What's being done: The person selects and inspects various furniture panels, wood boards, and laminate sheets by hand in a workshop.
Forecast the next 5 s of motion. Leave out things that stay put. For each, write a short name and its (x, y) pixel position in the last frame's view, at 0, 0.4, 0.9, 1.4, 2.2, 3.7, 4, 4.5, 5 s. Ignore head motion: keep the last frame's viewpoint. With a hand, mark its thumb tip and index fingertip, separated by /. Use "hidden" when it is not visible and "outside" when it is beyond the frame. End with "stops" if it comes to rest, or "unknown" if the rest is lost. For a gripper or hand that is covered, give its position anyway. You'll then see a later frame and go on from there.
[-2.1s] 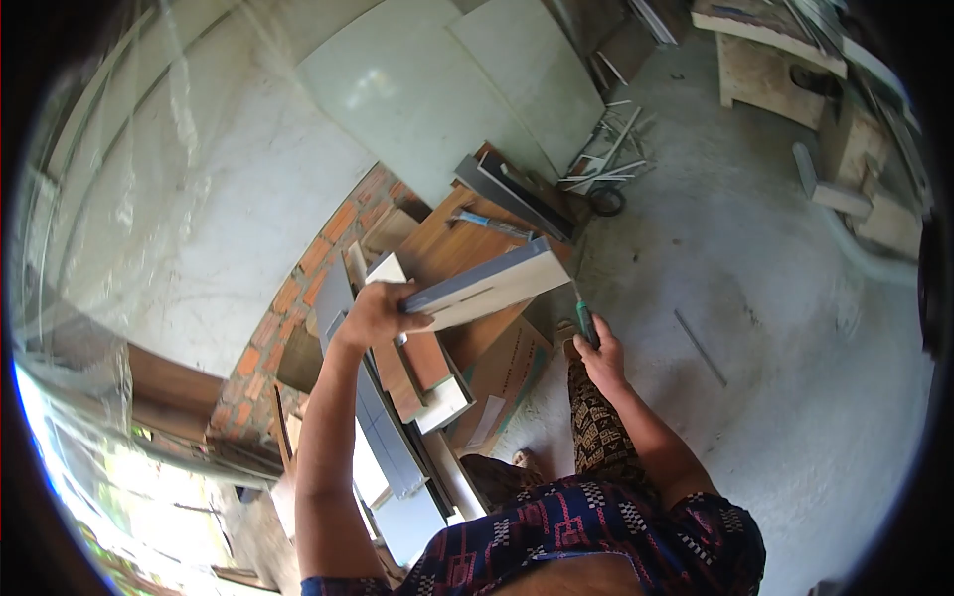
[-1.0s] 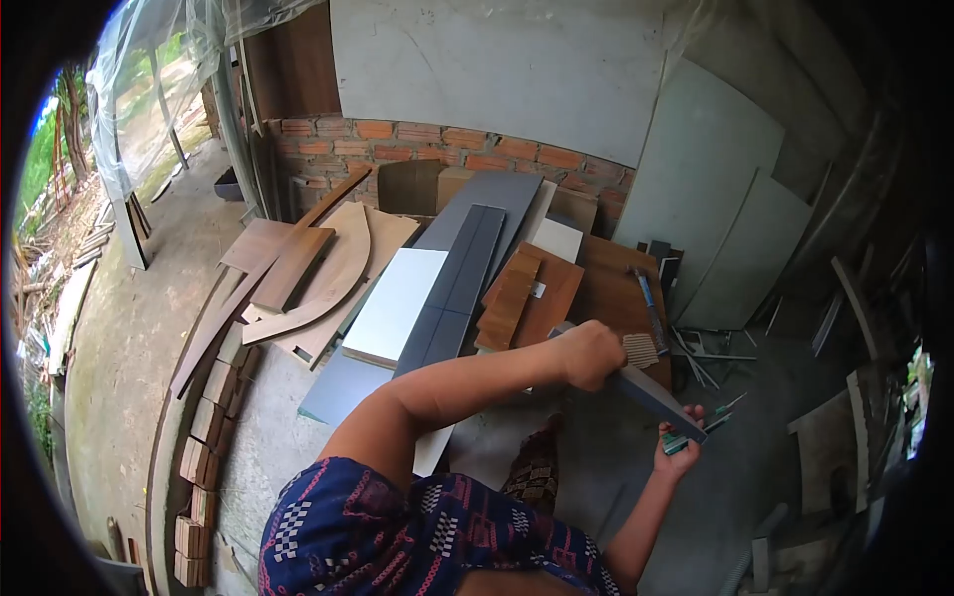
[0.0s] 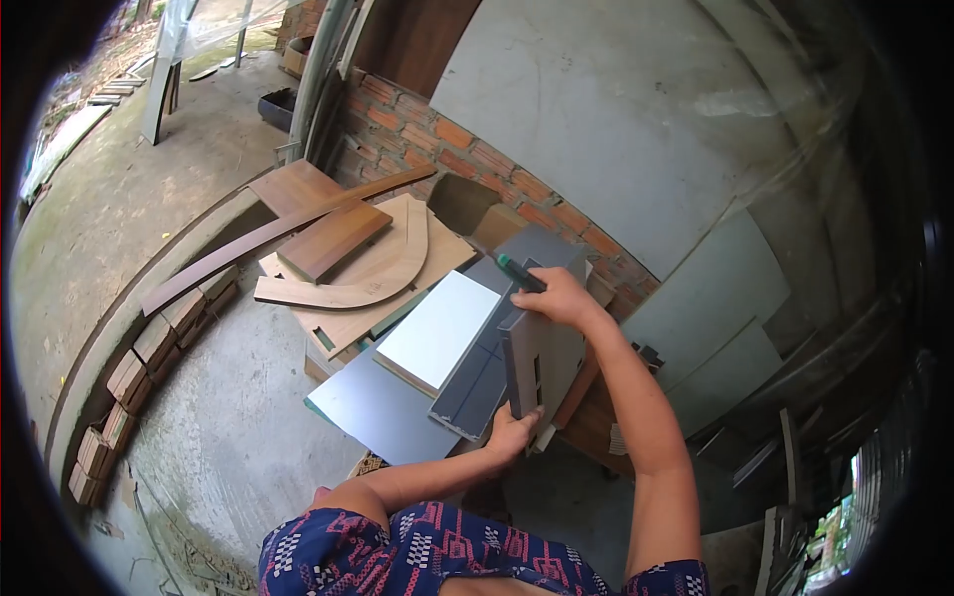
green utility knife: (517, 273) (420, 310) (412, 324) (473, 354) (477, 355) (586, 468) (629, 454) (664, 445) (666, 453)
whitish slotted panel: (543, 362) (509, 358) (504, 352) (517, 354) stops
small brown wood board: (334, 240) (334, 240) (334, 240) (334, 240) (338, 232) (588, 476) (596, 460) (618, 435) (624, 435)
left hand: (541, 410)/(538, 403) (521, 401)/(522, 415) (519, 424)/(525, 437) (356, 291)/(341, 275) (318, 276)/(302, 230) (556, 486)/(544, 490) (556, 498)/(563, 468) (640, 453)/(645, 445) (642, 451)/(648, 443)
right hand: (518, 300)/(525, 298) (431, 327)/(444, 319) (423, 338)/(435, 332) (468, 371)/(472, 361) (476, 377)/(479, 369) (581, 488)/(589, 475) (618, 472)/(623, 463) (654, 448)/(649, 443) (658, 458)/(656, 449)

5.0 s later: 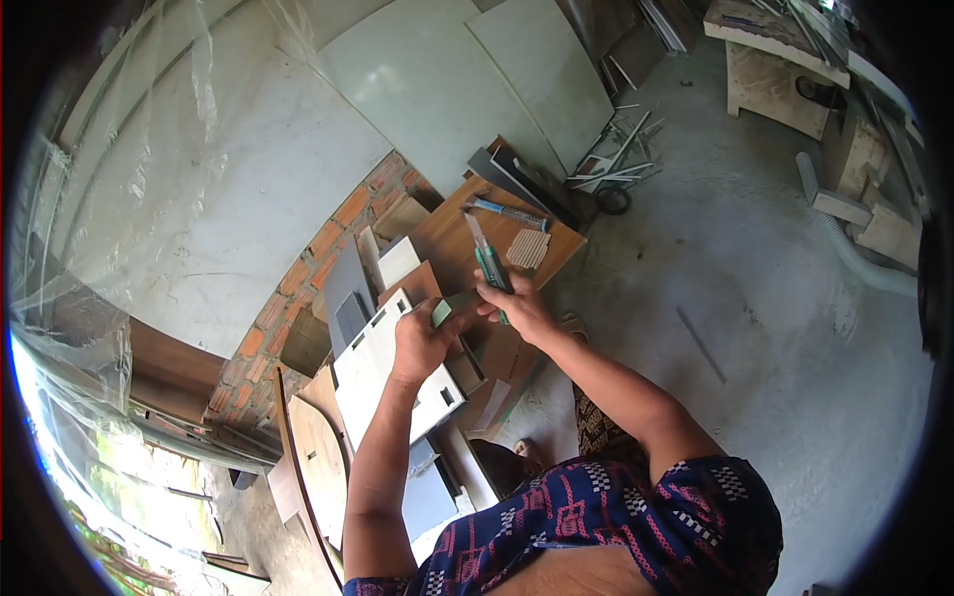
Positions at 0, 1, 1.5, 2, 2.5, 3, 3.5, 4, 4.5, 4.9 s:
green utility knife: (489, 265) (510, 300) (528, 288) (501, 308) (564, 294) (538, 315) (503, 336) (486, 305) (482, 329) (501, 310)
small brown wood board: (465, 305) (473, 298) (474, 298) (478, 294) (481, 297) (479, 301) (497, 326) (484, 336) (483, 295) (482, 293)
left hand: (456, 321)/(451, 308) (447, 317)/(443, 308) (450, 319)/(444, 310) (456, 319)/(448, 310) (455, 320)/(448, 311) (420, 315)/(427, 309) (436, 344)/(450, 337) (467, 368)/(449, 329) (464, 340)/(455, 323) (463, 342)/(457, 323)
right hand: (484, 286)/(483, 277) (517, 320)/(516, 283) (529, 307)/(532, 274) (509, 326)/(508, 288) (558, 307)/(567, 294) (539, 333)/(530, 317) (503, 342)/(484, 337) (485, 309)/(472, 319) (495, 350)/(486, 304) (518, 326)/(503, 290)

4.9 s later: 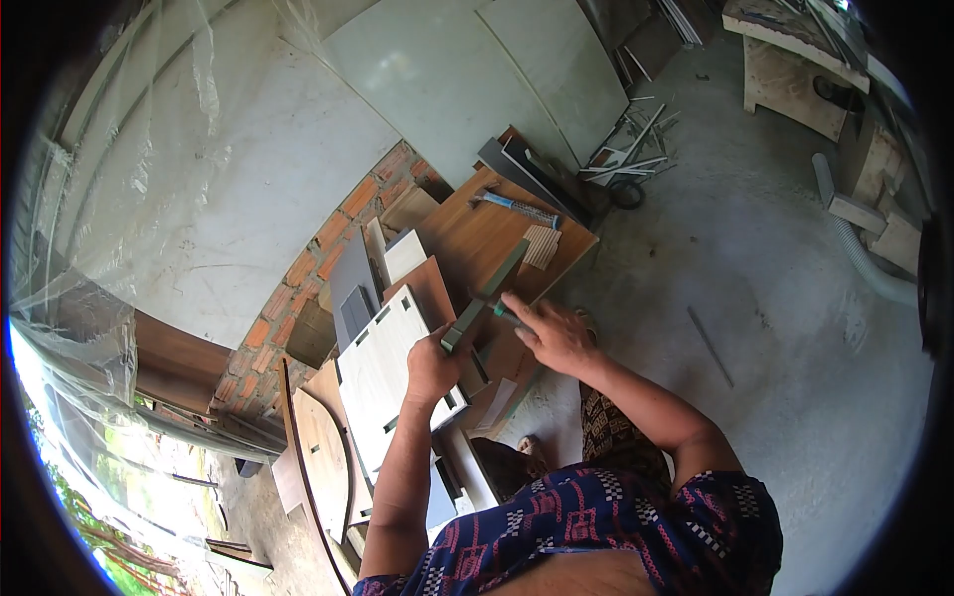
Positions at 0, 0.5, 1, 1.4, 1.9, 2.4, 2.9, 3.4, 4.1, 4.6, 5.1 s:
green utility knife: (507, 314) (577, 269) (616, 405) (599, 413) (594, 412) (600, 410) (598, 411) (602, 412) (611, 374) (409, 440) (483, 396)
small brown wood board: (487, 295) (477, 301) (455, 335) (361, 403) (366, 423) (391, 405) stops
curved light wood piece: (334, 432) (334, 432) (334, 432) (334, 432) (334, 432) (334, 432) (334, 432) (333, 439) (280, 446) (376, 368) (445, 357)
left hand: (466, 347)/(460, 326) (461, 345)/(454, 332) (393, 359)/(407, 349) (331, 440)/(340, 429) (346, 461)/(353, 453) (396, 459)/(413, 447) (381, 484)/(399, 490) (348, 483)/(326, 485) (291, 503)/(306, 509) (337, 486)/(335, 470) (390, 462)/(382, 443)
right hand: (524, 332)/(510, 294) (574, 284)/(581, 262) (608, 401)/(609, 404) (595, 419)/(599, 420) (594, 420)/(599, 422) (597, 418)/(601, 420) (594, 419)/(600, 419) (597, 418)/(599, 426) (601, 375)/(605, 374) (433, 464)/(417, 430) (502, 421)/(494, 388)

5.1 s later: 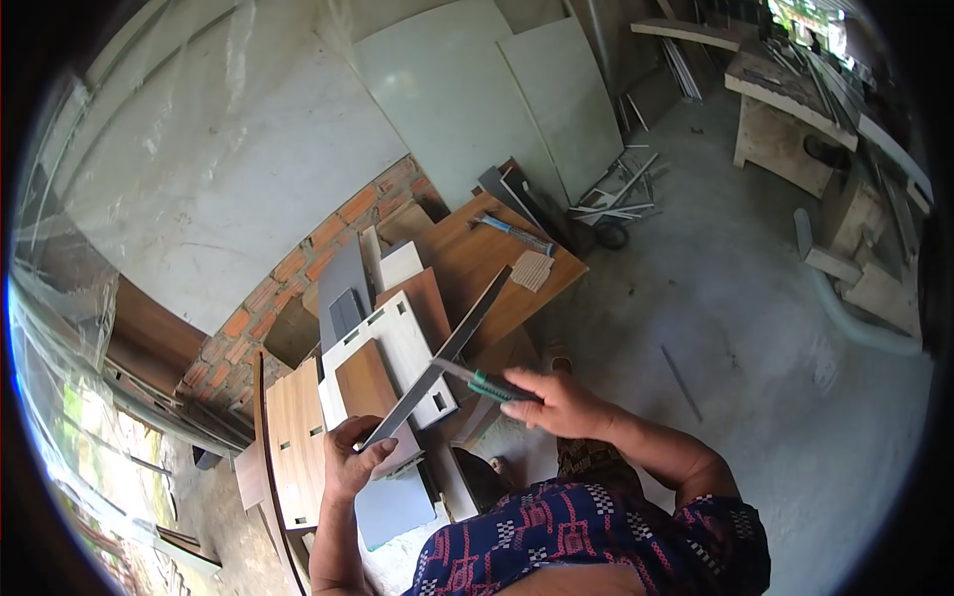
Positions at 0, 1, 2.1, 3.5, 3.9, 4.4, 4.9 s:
green utility knife: (490, 386) (588, 324) (572, 287) (391, 255) (361, 317) (363, 445) (427, 295)
curved light wood piece: (443, 358) (488, 333) (497, 325) (390, 348) (353, 343) (360, 316) (376, 307)
left hand: (394, 444)/(384, 429) (406, 433)/(410, 411) (450, 392)/(453, 395) (388, 456)/(369, 414) (363, 419)/(363, 406) (373, 424)/(367, 405) (382, 435)/(378, 419)
right hand: (507, 408)/(500, 380) (600, 347)/(591, 341) (557, 327)/(556, 276) (393, 283)/(391, 270) (376, 344)/(370, 318) (385, 454)/(366, 433) (440, 303)/(432, 295)

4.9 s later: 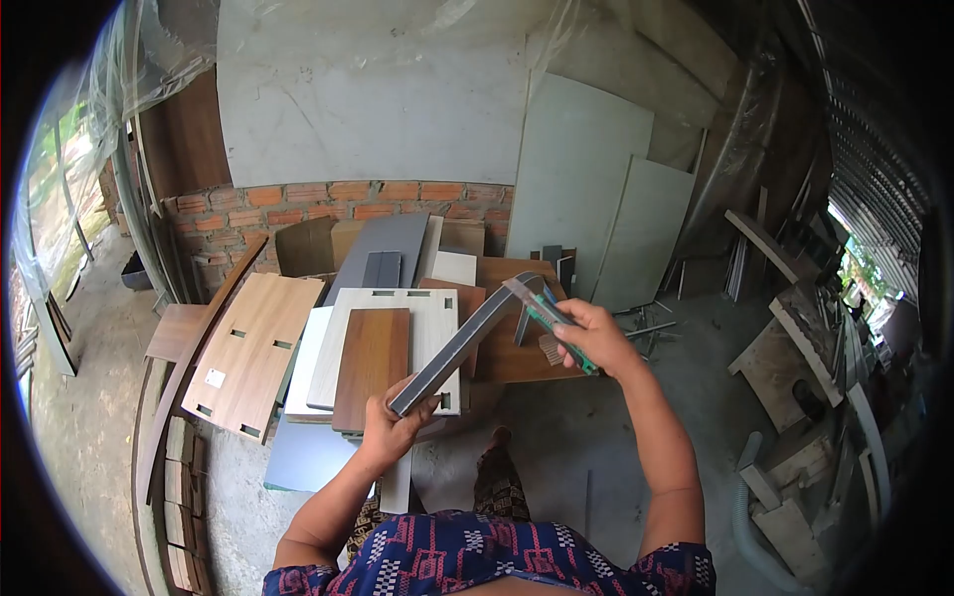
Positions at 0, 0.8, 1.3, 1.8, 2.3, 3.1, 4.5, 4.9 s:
green utility knife: (549, 317) (575, 331) (546, 372) (533, 414) (565, 424) (542, 440) (517, 405) (510, 440)
curved light wood piece: (504, 298) (503, 318) (476, 291) (480, 312) (548, 341) (552, 377) (533, 379) (535, 378)
left hand: (434, 402)/(432, 386) (424, 415)/(414, 390) (420, 419)/(417, 369) (396, 395)/(402, 375) (430, 394)/(456, 396) (448, 408)/(473, 410) (459, 408)/(469, 410) (457, 409)/(468, 412)
right hand: (557, 330)/(549, 320) (576, 333)/(575, 329) (544, 379)/(544, 377) (531, 420)/(529, 419) (567, 432)/(557, 420) (543, 441)/(536, 439) (521, 424)/(528, 405) (516, 460)/(518, 431)

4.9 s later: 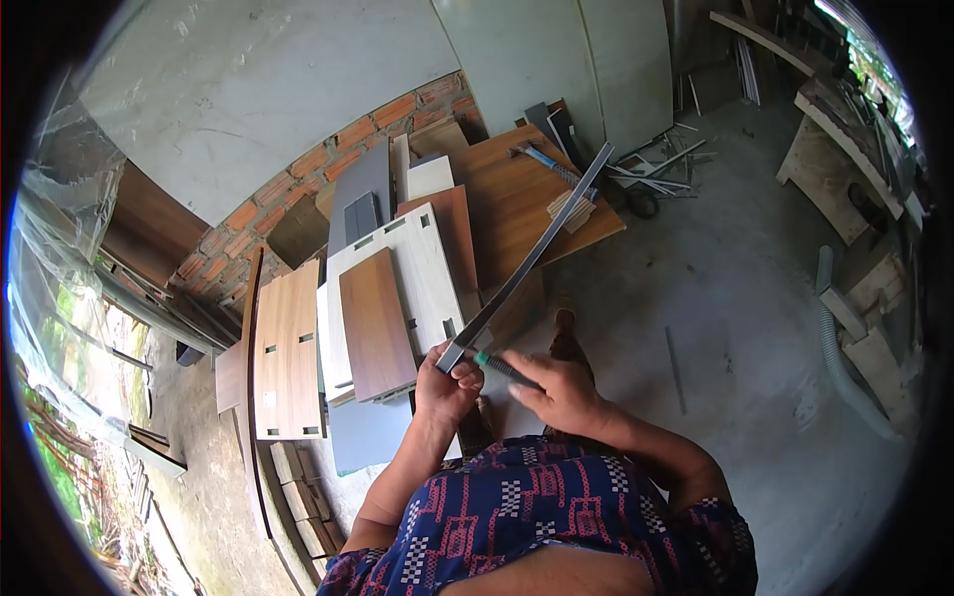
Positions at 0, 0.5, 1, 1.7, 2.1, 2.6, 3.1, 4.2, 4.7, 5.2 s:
green utility knife: (501, 367) (533, 329) (561, 279) (687, 193) (608, 373) (662, 342) (657, 342) (648, 342) (811, 334) hidden
curved light wood piece: (522, 273) (536, 265) (545, 243) (512, 254) (467, 297) (454, 291) (213, 333) (221, 409) (239, 355) (239, 355)
left hand: (445, 342)/(456, 342) (445, 343)/(457, 340) (437, 340)/(456, 333) (441, 340)/(452, 342) (458, 342)/(470, 343) (455, 349)/(472, 342) (260, 396)/(262, 370) (301, 440)/(291, 440) unknown
right hand: (516, 388)/(506, 353) (539, 337)/(531, 336) (563, 285)/(559, 283) (681, 203)/(683, 197) (608, 367)/(606, 370) (669, 329)/(662, 332) (786, 292)/(775, 292) (637, 357)/(632, 367) unknown

